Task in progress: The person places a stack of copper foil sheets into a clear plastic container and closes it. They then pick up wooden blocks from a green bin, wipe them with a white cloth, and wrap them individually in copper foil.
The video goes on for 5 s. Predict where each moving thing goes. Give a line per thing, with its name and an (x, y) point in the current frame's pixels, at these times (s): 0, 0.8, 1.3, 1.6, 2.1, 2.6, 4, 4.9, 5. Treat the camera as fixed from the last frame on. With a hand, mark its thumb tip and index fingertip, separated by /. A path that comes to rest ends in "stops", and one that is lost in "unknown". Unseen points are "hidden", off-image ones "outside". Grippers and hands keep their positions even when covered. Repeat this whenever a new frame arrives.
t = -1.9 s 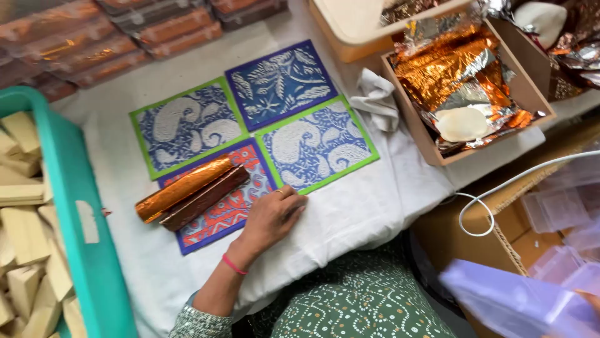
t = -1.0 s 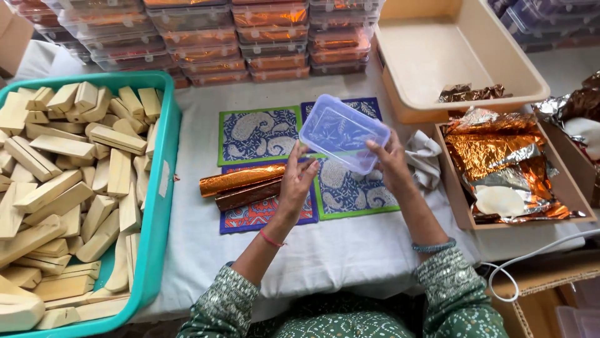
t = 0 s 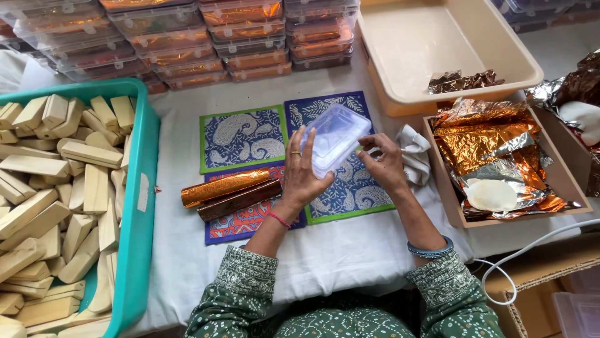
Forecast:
clear plastic hinged container: (336, 139) (344, 141) (342, 148) (341, 149) (337, 145) (334, 149) (352, 170) (342, 158) (347, 158)
white cloth: (414, 155) (414, 155) (402, 141) (405, 143) (351, 143) (346, 178) (417, 129) (357, 131) (363, 128)
left hand: (329, 174)/(312, 128) (337, 173)/(308, 127) (307, 141)/(311, 137) (306, 141)/(309, 136) (310, 144)/(316, 140) (306, 144)/(308, 138) (309, 157)/(323, 140) (310, 162)/(320, 137) (314, 159)/(321, 135)
right hand: (358, 154)/(358, 143) (336, 160)/(338, 146) (403, 163)/(398, 140) (404, 170)/(395, 148) (362, 154)/(358, 143) (361, 181)/(352, 178) (423, 145)/(423, 136) (367, 149)/(358, 138) (375, 147)/(367, 135)

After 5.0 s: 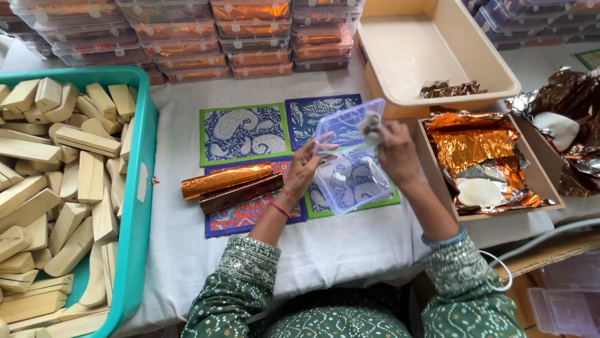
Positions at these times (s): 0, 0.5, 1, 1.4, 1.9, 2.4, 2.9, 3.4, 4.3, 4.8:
clear plastic hinged container: (352, 155) (350, 153) (342, 145) (349, 143) (325, 129) (326, 124) (326, 121) stops
white cloth: (370, 127) (355, 157) (341, 178) (345, 167) (401, 164) (411, 169) stops
orange copper foil roll: (227, 180) (227, 180) (227, 180) (227, 180) (227, 180) (227, 180) (227, 180) (223, 175) (224, 178) (239, 150)
left hand: (321, 154)/(329, 132) (320, 142)/(330, 131) (311, 134)/(316, 119) (325, 144)/(327, 135) (289, 125)/(299, 121) (286, 127)/(269, 108) (327, 194)/(320, 169) (329, 194)/(321, 176) (323, 193)/(327, 165) (329, 197)/(325, 173)
right hand: (379, 146)/(372, 134) (366, 164)/(359, 157) (351, 179)/(339, 177) (356, 179)/(349, 170) (408, 176)/(405, 162) (362, 142)/(362, 144) (355, 136)/(359, 131) (244, 167)/(242, 158) (241, 178)/(237, 165) (253, 153)/(250, 143)

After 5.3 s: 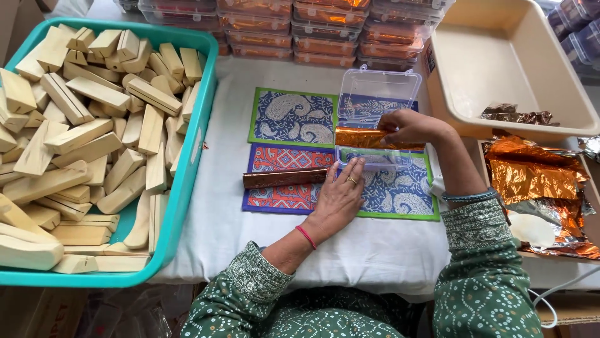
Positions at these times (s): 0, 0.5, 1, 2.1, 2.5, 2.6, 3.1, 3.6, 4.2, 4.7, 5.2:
dark brown foil roll: (286, 177) (286, 177) (286, 177) (286, 177) (286, 177) (286, 177) (286, 177) (286, 177) (286, 177) (273, 182) (289, 182)
left hand: (363, 201)/(361, 174) (364, 202)/(361, 176) (362, 202)/(359, 177) (361, 200)/(358, 178) (361, 200)/(360, 178) (364, 197)/(364, 172) (369, 157)/(353, 133) (371, 155)/(352, 129) (281, 114)/(280, 93) (218, 123)/(224, 112) (217, 125)/(226, 116)
right hand: (381, 144)/(381, 133) (372, 143)/(369, 133) (371, 140)/(371, 134) (353, 154)/(338, 140) (377, 132)/(369, 124) (398, 130)/(391, 122) (404, 143)/(395, 132) (405, 144)/(403, 137) (389, 147)/(387, 141) (286, 187)/(285, 175) (306, 189)/(305, 177)

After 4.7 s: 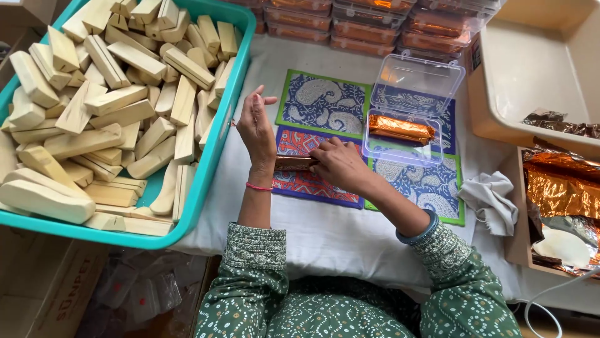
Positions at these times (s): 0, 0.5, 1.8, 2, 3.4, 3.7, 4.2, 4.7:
dark brown foil roll: (302, 163) (319, 164) (396, 145) (395, 146) (404, 147) stops
left hand: (255, 97)/(261, 87) (253, 99)/(262, 91) (371, 147)/(373, 128) (377, 151)/(373, 135) (381, 153)/(373, 136) (382, 153)/(372, 136) (376, 157)/(369, 144) (377, 158)/(373, 135)
right hand: (312, 170)/(312, 158) (334, 174)/(333, 162) (407, 154)/(406, 139) (405, 155)/(405, 139) (442, 152)/(436, 145) (431, 153)/(432, 143) (436, 148)/(438, 137) (450, 95)/(469, 76)

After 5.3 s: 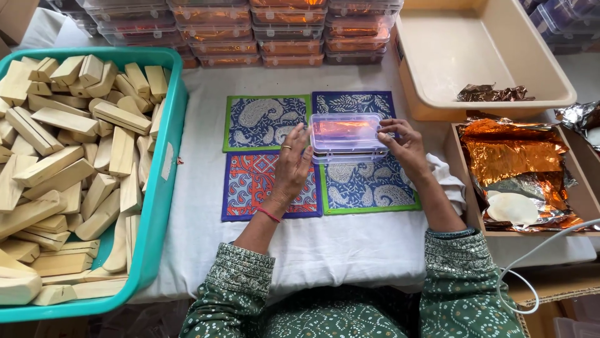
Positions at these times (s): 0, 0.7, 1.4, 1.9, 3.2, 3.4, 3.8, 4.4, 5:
clear plastic hinged container: (348, 137) (349, 137) (347, 137) (347, 138) (333, 124) (333, 124) (332, 124) (331, 126) (320, 123)
orange copper foil roll: (345, 128) (345, 128) (345, 128) (345, 128) (332, 114) (332, 114) (331, 114) (331, 115) (318, 115)
dark brown foil roll: (348, 146) (348, 146) (348, 146) (348, 146) (332, 134) (331, 134) (332, 134) (330, 135) (320, 132)
left hand: (310, 148)/(310, 130) (327, 165)/(321, 147) (329, 167)/(322, 149) (327, 166)/(321, 147) (300, 136)/(289, 119) (300, 137)/(292, 118) (301, 140)/(293, 118) (300, 142)/(293, 122) (289, 136)/(283, 122)
right hand: (380, 136)/(379, 133) (375, 143)/(376, 136) (384, 136)/(384, 129) (383, 137)/(383, 129) (371, 136)/(372, 119) (369, 137)/(371, 119) (369, 138)/(371, 119) (382, 128)/(382, 112) (350, 156)/(362, 118)

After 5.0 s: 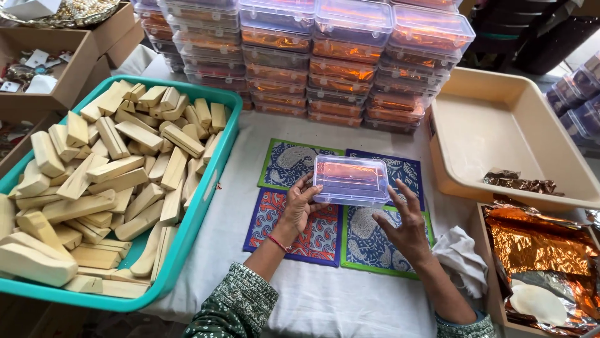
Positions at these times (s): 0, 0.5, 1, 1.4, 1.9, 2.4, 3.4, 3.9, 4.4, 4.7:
clear plastic hinged container: (351, 180) (355, 186) (343, 177) (338, 174) (341, 153) (301, 15) outside (285, 11) hidden hidden
orange copper foil roll: (350, 173) (355, 177) (340, 166) (334, 164) (338, 142) (304, 6) hidden hidden hidden hidden
dark brown foil roll: (350, 189) (352, 195) (342, 184) (336, 183) (340, 163) (303, 24) hidden hidden hidden hidden
left hand: (320, 187)/(316, 173) (325, 192)/(320, 174) (312, 181)/(310, 166) (306, 179)/(303, 164) (290, 172)/(303, 168) (318, 186)/(323, 191) (329, 199)/(330, 198) (330, 198)/(330, 197) (321, 206)/(322, 202) (321, 207)/(322, 203)
right hand: (374, 216)/(392, 184) (392, 204)/(396, 189) (361, 213)/(373, 182) (359, 202)/(361, 182) (361, 184)/(367, 165) (325, 52)/(338, 21) (310, 13)/outside (315, 123)/(314, 104) (376, 256)/(375, 240) (412, 289)/(414, 274)

